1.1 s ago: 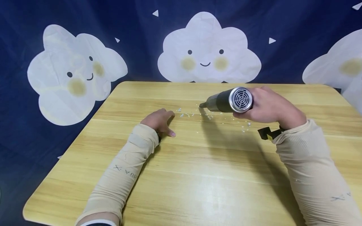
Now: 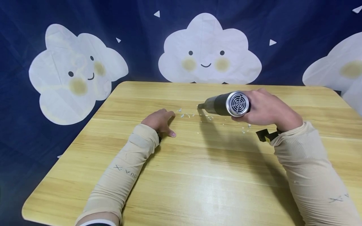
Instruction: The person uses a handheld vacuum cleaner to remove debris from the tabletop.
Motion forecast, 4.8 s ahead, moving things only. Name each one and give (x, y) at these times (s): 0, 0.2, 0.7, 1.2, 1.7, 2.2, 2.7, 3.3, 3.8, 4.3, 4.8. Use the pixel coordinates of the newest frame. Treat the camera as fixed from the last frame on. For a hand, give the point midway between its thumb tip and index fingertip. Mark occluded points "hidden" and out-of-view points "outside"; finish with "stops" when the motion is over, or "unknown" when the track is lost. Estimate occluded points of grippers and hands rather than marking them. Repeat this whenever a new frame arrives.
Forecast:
black handheld vacuum cleaner: (225, 105) (225, 104) (222, 106) (222, 108) (223, 104) (225, 96) (218, 99) (218, 99) (223, 97) (229, 95) (228, 97)
right hand: (234, 111) (234, 111) (231, 110) (229, 112) (231, 106) (238, 99) (230, 101) (230, 102) (233, 98) (243, 99) (242, 101)

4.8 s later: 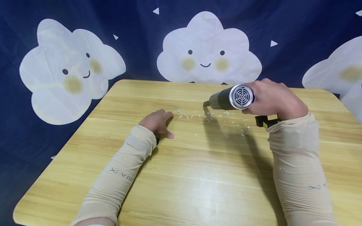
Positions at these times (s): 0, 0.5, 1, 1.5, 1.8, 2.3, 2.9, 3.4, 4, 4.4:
black handheld vacuum cleaner: (229, 99) (235, 98) (253, 103) (258, 105) (257, 105) (254, 106) (256, 106) (260, 105) (256, 106) (262, 107)
right hand: (243, 103) (249, 103) (267, 108) (274, 111) (273, 112) (269, 112) (271, 112) (276, 113) (271, 111) (278, 113)

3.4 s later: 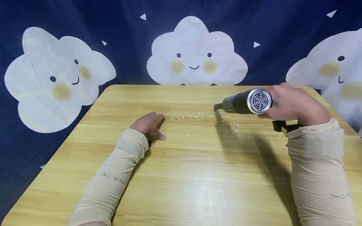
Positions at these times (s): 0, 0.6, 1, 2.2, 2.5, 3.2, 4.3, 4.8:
right hand: (259, 109) (255, 108) (261, 110) (263, 115) (266, 115) stops

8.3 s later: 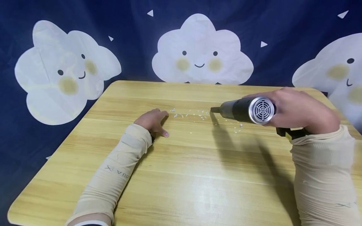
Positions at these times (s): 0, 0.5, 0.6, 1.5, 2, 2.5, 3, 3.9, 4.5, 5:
black handheld vacuum cleaner: (245, 110) (237, 113) (237, 113) (232, 113) (231, 113) (228, 113) (227, 114) (226, 117) (230, 122) (233, 130)
right hand: (254, 113) (243, 114) (242, 114) (238, 115) (237, 113) (234, 113) (232, 115) (230, 117) (234, 121) (236, 128)

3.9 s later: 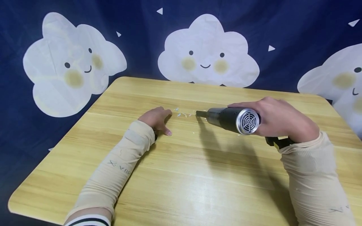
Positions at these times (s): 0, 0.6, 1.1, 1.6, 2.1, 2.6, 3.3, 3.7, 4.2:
black handheld vacuum cleaner: (232, 119) (237, 124) (239, 132) (238, 135) (235, 131) (233, 136) (218, 123) (210, 121) (210, 120)
left hand: (170, 125) (170, 125) (170, 125) (170, 125) (170, 125) (170, 125) (169, 125) (170, 125) (174, 119)
right hand: (237, 119) (241, 124) (243, 131) (242, 133) (241, 129) (238, 135) (223, 122) (215, 120) (214, 121)

